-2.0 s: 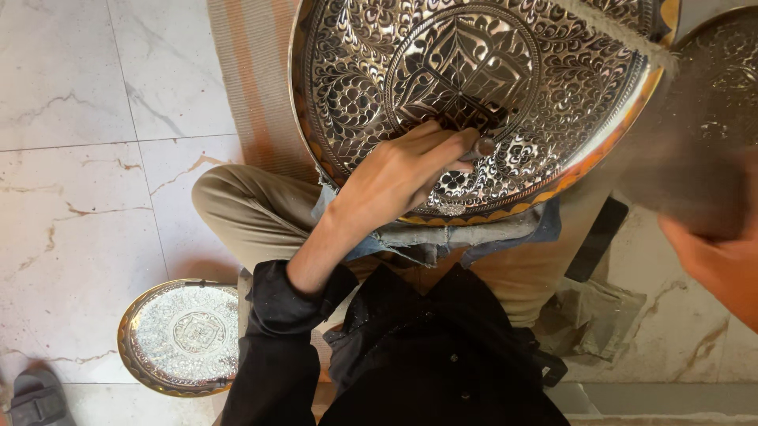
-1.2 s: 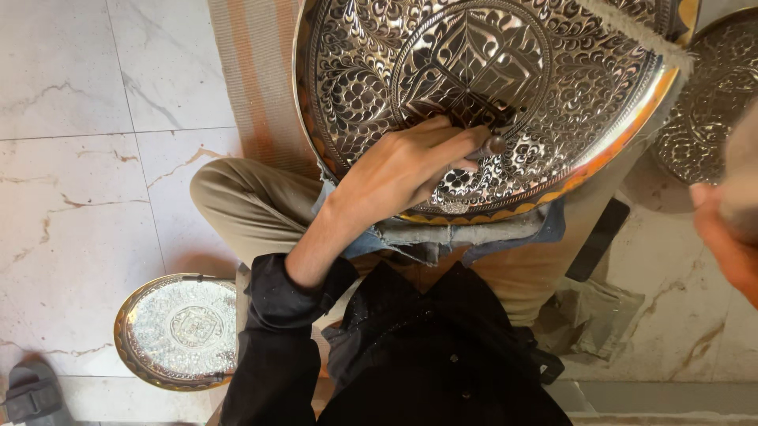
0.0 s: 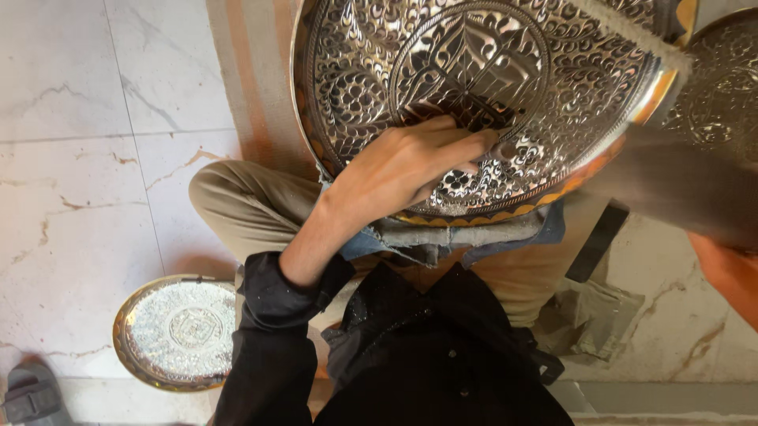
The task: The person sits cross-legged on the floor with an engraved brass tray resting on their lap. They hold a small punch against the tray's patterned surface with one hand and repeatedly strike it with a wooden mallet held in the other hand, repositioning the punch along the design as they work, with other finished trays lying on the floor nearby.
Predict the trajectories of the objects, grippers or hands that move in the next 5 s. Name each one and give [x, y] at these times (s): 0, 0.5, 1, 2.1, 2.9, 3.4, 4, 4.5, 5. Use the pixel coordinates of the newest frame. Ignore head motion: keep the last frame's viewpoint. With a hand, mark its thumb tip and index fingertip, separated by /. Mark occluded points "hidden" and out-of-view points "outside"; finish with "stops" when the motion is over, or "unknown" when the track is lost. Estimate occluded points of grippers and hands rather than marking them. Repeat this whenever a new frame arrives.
wooden mallet stick: [675, 183] [615, 171] [743, 175] [571, 169] [618, 163] [610, 150] [670, 132] [599, 172] outside
small metal punch: [497, 149] [480, 150] [463, 154] hidden [462, 140] [470, 145] [468, 138] [477, 146] [469, 148]
left hand: [434, 156]/[482, 147] [447, 148]/[477, 123] [439, 171]/[455, 141] [433, 168]/[446, 145] [428, 164]/[450, 138] [421, 168]/[457, 133] [430, 162]/[462, 127] [440, 167]/[459, 141] [463, 172]/[470, 137]
right hand: [685, 218]/[692, 209] [684, 220]/[697, 216] [686, 196]/[711, 181] [672, 209]/[692, 174] [649, 197]/[672, 164] [664, 200]/[696, 170] [693, 188]/[703, 172] [692, 225]/[707, 209] [688, 213]/[698, 187]

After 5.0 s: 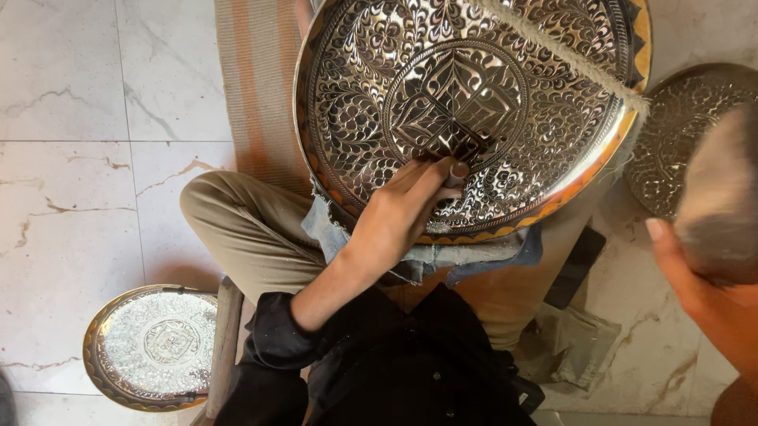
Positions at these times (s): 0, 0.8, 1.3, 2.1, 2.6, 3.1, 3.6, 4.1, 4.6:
wooden mallet stick: [722, 201] [611, 191] [571, 195] [577, 195] [618, 180] [574, 177] [555, 185] [599, 192] [654, 217]
small metal punch: [457, 172] [458, 168] hidden hidden [456, 169] [457, 170] [460, 172] [463, 174] [420, 174]
left hand: [451, 194]/[458, 161] [436, 196]/[453, 159] [435, 196]/[451, 164] [438, 196]/[447, 169] [441, 190]/[450, 167] [440, 193]/[450, 168] [439, 194]/[455, 168] [438, 198]/[453, 172] [436, 192]/[435, 169]
right hand: [659, 244]/[667, 220] [661, 227]/[665, 196] [671, 219]/[675, 193] [655, 233]/[663, 197] [638, 224]/[651, 192] [638, 221]/[648, 194] [636, 216]/[655, 188] [628, 223]/[641, 192] [638, 254]/[652, 225]

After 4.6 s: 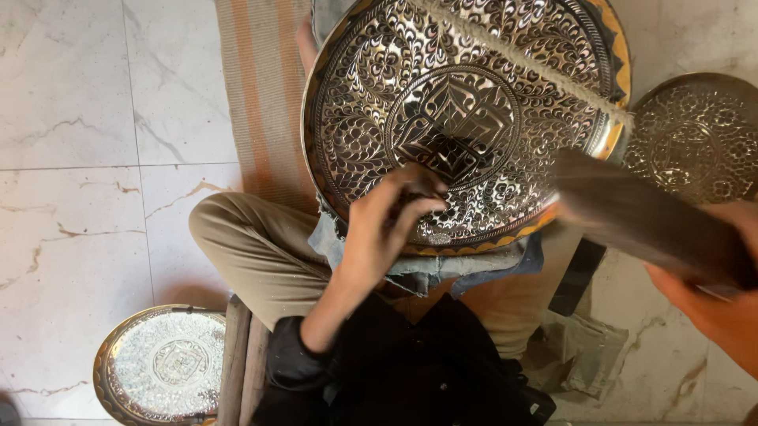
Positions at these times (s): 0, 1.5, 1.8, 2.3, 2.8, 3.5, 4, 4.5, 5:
wooden mallet stick: [651, 222] [568, 220] [618, 209] [699, 208] [574, 222] [580, 225] [589, 234] [673, 276] [617, 317]
small metal punch: [422, 189] hidden [474, 195] [477, 197] hidden hidden [476, 204] [482, 207] [495, 229]
left hand: [438, 205]/[436, 183] [434, 220]/[462, 193] [439, 217]/[467, 186] [435, 217]/[468, 187] [433, 220]/[469, 190] [431, 216]/[470, 198] [433, 217]/[461, 203] [456, 217]/[479, 201] [459, 228]/[495, 218]
right hand: [638, 259]/[650, 230] [629, 253]/[645, 208] [631, 244]/[644, 221] [627, 257]/[646, 244] [627, 260]/[640, 227] [636, 262]/[656, 249] [632, 269]/[650, 249] [581, 296]/[602, 293] [550, 311]/[577, 301]

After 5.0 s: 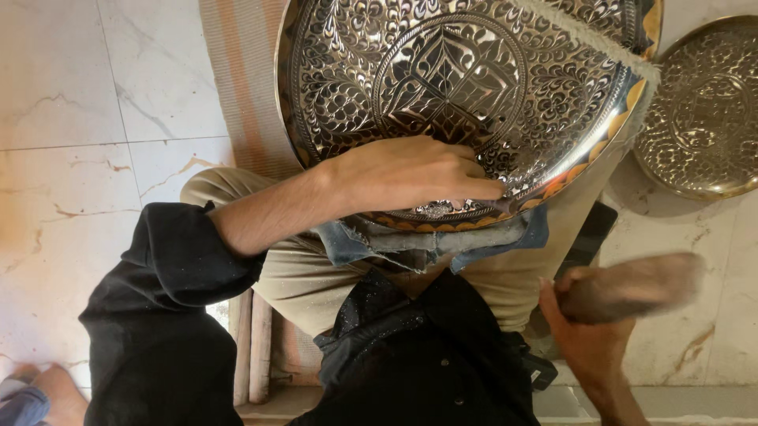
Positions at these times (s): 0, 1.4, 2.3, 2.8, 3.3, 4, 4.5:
wooden mallet stick: [625, 288] [657, 309] [652, 319] [554, 261] [582, 282] [566, 255] [585, 248]
small metal punch: [499, 200] [498, 212] [500, 218] [503, 219] [504, 215] [513, 206] [514, 200]
left hand: [460, 199]/[498, 188] [462, 199]/[499, 202] [469, 192]/[505, 206] [466, 197]/[497, 202] [470, 198]/[506, 197] [468, 197]/[504, 191] [467, 197]/[495, 186]
right hand: [555, 283]/[583, 271] [562, 284]/[583, 279] [561, 291]/[587, 285] [551, 294]/[582, 282] [562, 283]/[587, 277] [565, 295]/[598, 280] [595, 290]/[622, 283]

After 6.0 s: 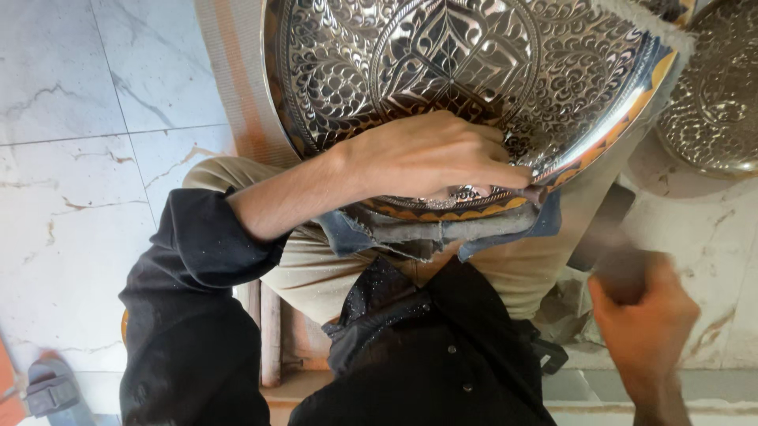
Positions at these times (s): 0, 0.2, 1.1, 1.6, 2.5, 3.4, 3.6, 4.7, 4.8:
wooden mallet stick: [616, 258] [585, 243] [585, 241] [669, 116] [714, 227] [607, 242] [707, 316] [720, 243] [649, 233]
small metal punch: [531, 194] [528, 194] [525, 200] [354, 46] [443, 130] [533, 198] [536, 206] [520, 171] [516, 172]
left hand: [476, 178]/[531, 182] [480, 178]/[532, 181] [483, 182]/[525, 184] [385, 67]/[372, 38] [445, 168]/[454, 135] [486, 193]/[524, 185] [492, 193]/[532, 190] [453, 178]/[507, 163] [452, 178]/[504, 164]
right hand: [601, 272]/[624, 272] [598, 270]/[622, 267] [599, 273]/[622, 267] [581, 194]/[625, 166] [638, 207]/[667, 210] [627, 267]/[669, 261] [631, 269]/[667, 265] [650, 255]/[676, 252] [645, 259]/[678, 248]

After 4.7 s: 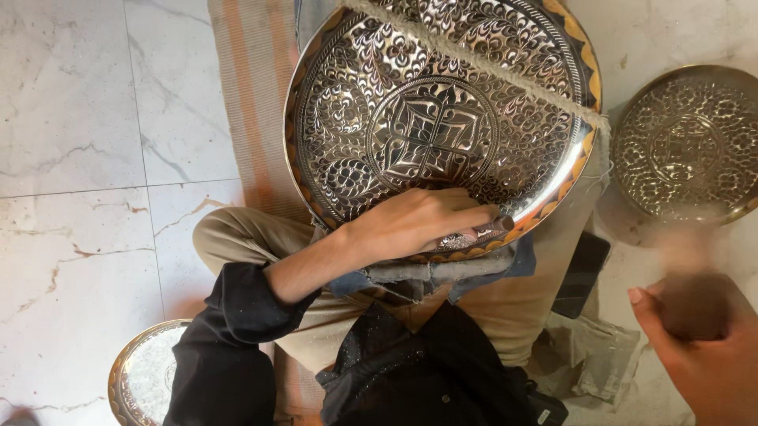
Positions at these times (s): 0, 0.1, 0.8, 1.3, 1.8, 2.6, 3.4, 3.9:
wooden mallet stick: [690, 290] [627, 282] [575, 265] [614, 272] [706, 289] [653, 291] [681, 208] [567, 283]
small metal punch: [501, 222] [498, 224] [493, 223] [499, 226] [508, 228] [503, 229] [467, 227] [474, 239]
left hand: [442, 229]/[489, 215] [441, 229]/[487, 216] [435, 231]/[489, 214] [435, 232]/[488, 218] [437, 226]/[500, 218] [437, 218]/[494, 220] [421, 241]/[461, 221] [416, 239]/[467, 229]
right hand: [630, 302]/[654, 299] [626, 306]/[655, 295] [613, 297]/[633, 281] [608, 298]/[633, 273] [619, 296]/[636, 299] [608, 304]/[635, 291] [625, 261]/[643, 248] [607, 312]/[618, 290]

